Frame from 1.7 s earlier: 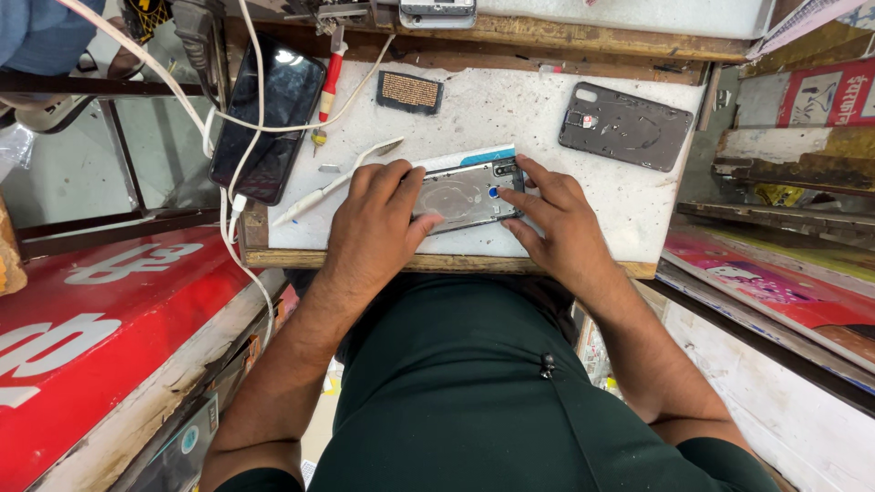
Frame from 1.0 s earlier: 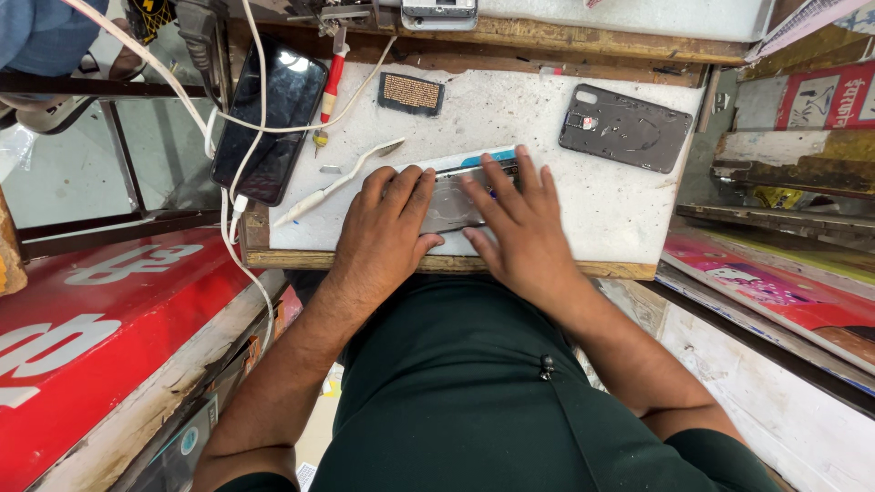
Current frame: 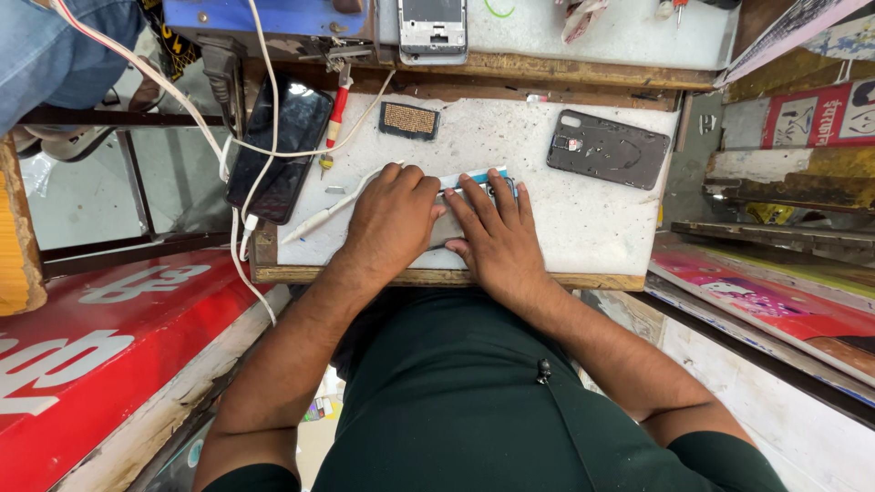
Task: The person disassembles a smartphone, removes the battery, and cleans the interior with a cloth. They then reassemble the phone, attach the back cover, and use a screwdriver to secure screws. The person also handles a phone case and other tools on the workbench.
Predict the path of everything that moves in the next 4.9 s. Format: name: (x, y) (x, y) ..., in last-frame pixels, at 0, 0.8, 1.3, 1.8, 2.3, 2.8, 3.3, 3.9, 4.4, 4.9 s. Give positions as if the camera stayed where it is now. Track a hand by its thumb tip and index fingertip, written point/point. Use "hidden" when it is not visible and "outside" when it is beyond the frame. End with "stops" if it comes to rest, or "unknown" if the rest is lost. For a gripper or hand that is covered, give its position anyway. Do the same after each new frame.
smartphone without back cover: (451, 215) (462, 216) (443, 216) (453, 202) (475, 182) (469, 183) (482, 204) (460, 187) (473, 205) (483, 196)
left hand: (443, 213)/(435, 191) (459, 226)/(445, 214) (418, 232)/(415, 208) (411, 201)/(403, 170) (455, 172)/(459, 206) (434, 174)/(436, 191) (466, 215)/(461, 191) (442, 198)/(441, 178) (449, 206)/(442, 219) (438, 205)/(437, 182)
right hand: (448, 249)/(450, 192) (483, 221)/(484, 208) (467, 222)/(467, 205) (472, 187)/(468, 182) (497, 163)/(480, 170) (500, 172)/(488, 170) (504, 205)/(487, 190) (522, 193)/(479, 172) (504, 160)/(480, 149) (504, 176)/(483, 189)

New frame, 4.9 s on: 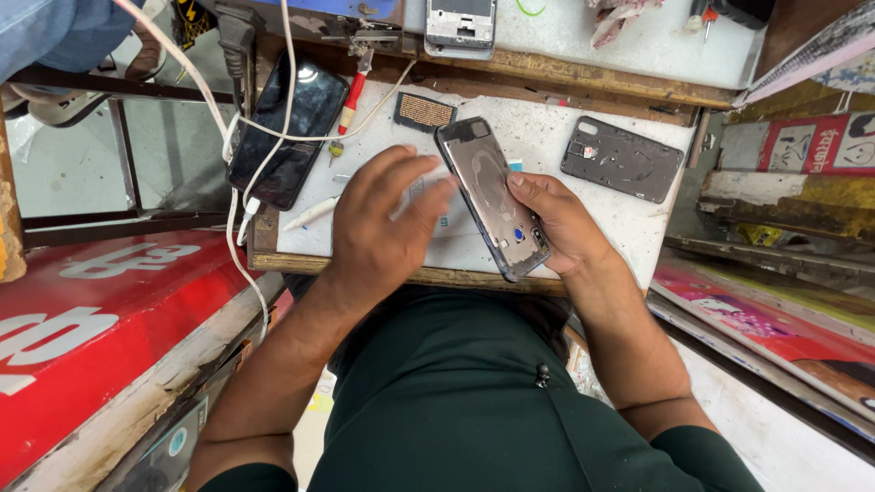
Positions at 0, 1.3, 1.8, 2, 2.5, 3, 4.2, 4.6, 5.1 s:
smartphone without back cover: (492, 198) (458, 169) (467, 172) (473, 179) (474, 192) (472, 190) (470, 193) (467, 187) (463, 189)
left hand: (452, 205)/(453, 181) (489, 210)/(426, 115) (498, 214)/(427, 117) (504, 217)/(429, 121) (494, 236)/(448, 125) (496, 238)/(455, 124) (489, 242)/(455, 124) (485, 234)/(451, 123) (482, 233)/(450, 127)
right hand: (516, 180)/(492, 191) (490, 185)/(493, 152) (495, 170)/(507, 147) (501, 166)/(511, 158) (526, 154)/(512, 129) (503, 202)/(509, 118) (503, 202)/(512, 124) (496, 198)/(506, 127) (493, 193)/(503, 128)

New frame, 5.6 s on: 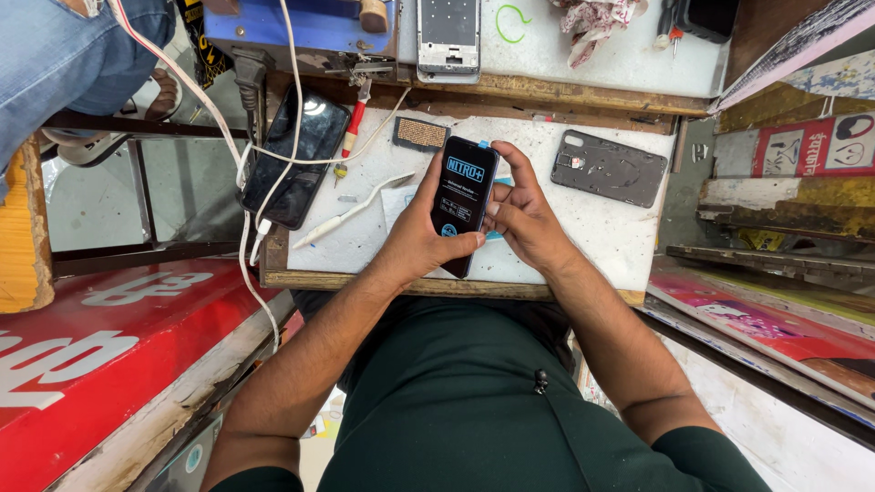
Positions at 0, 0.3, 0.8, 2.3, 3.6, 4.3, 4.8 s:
smartphone without back cover: (462, 202) (462, 202) (463, 201) (467, 203) (458, 210) (478, 212) (478, 212)
left hand: (478, 243)/(445, 146) (480, 243)/(445, 146) (480, 241)/(446, 143) (442, 212)/(451, 177) (448, 246)/(453, 222) (352, 208)/(342, 187) (370, 152)/(349, 125)
right hand: (487, 203)/(495, 140) (487, 203)/(496, 141) (490, 203)/(499, 143) (497, 195)/(510, 143) (536, 224)/(536, 192) (532, 245)/(543, 207) (537, 234)/(540, 204)

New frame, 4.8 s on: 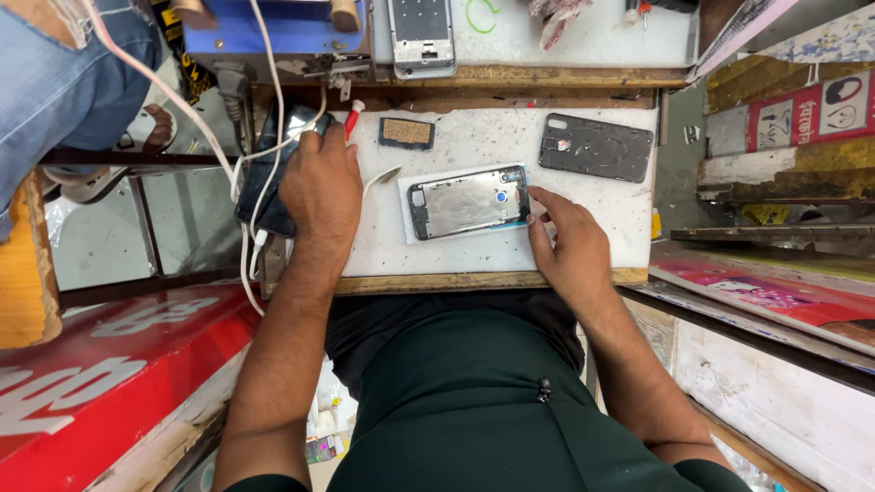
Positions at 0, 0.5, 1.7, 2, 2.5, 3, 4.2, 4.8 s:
red-handled screwdriver: (349, 127) (411, 162) (366, 187) (393, 193) (429, 221) (448, 230) (428, 224) (394, 191)
left hand: (359, 155)/(336, 130) (428, 164)/(420, 149) (381, 192)/(370, 172) (406, 202)/(350, 153) (439, 230)/(400, 190) (461, 242)/(425, 206) (449, 231)/(408, 197) (411, 194)/(374, 167)
right hand: (531, 219)/(531, 188) (592, 184)/(594, 170) (580, 165)/(587, 163) (518, 212)/(526, 213) (479, 235)/(484, 230) (472, 241)/(479, 235) (461, 239)/(468, 234) (434, 244)/(437, 192)

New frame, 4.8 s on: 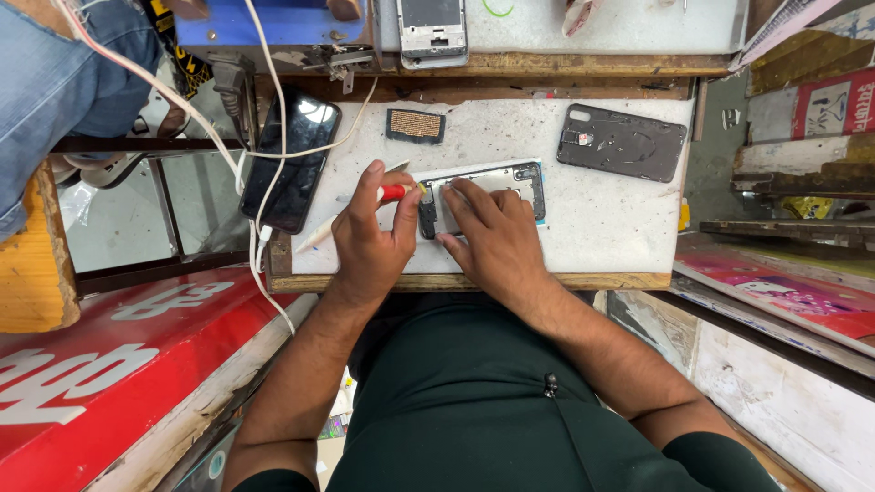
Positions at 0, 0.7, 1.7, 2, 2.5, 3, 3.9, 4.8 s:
red-handled screwdriver: (396, 193) (418, 183) (427, 173) (431, 176) (412, 177) (391, 177) (380, 186) (383, 201)
left hand: (417, 192)/(376, 167) (433, 185)/(418, 154) (435, 176)/(447, 138) (426, 177)/(447, 138) (445, 186)/(458, 147) (403, 183)/(373, 148) (392, 191)/(359, 157) (391, 206)/(360, 172)
right hand: (442, 242)/(446, 189) (436, 245)/(441, 189) (442, 239)/(440, 186) (442, 240)/(444, 187) (449, 239)/(449, 193) (617, 166)/(623, 153) (614, 164)/(621, 161) (622, 168)/(634, 170)

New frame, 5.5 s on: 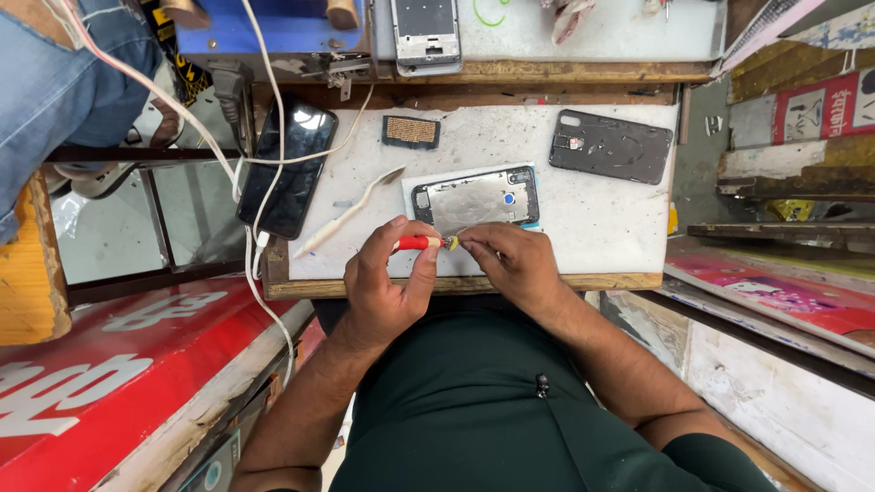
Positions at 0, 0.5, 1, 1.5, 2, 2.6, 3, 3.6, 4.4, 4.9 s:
red-handled screwdriver: (421, 242) (435, 247) (403, 233) hidden hidden hidden hidden (507, 145) (492, 138) (371, 201)
left hand: (434, 248)/(400, 216) (447, 252)/(427, 225) (418, 232)/(392, 212) (432, 234)/(433, 212) (429, 230)/(449, 203) (429, 229)/(454, 205) (435, 231)/(459, 213) (523, 154)/(513, 100) (505, 144)/(482, 89) (379, 207)/(341, 168)
right hand: (466, 248)/(465, 234) (463, 254)/(468, 241) (461, 248)/(457, 224) (462, 249)/(456, 228) (541, 295)/(546, 283) (539, 182)/(550, 154) (537, 189)/(548, 162) (529, 192)/(541, 165) (499, 233)/(505, 207) (493, 288)/(473, 267)

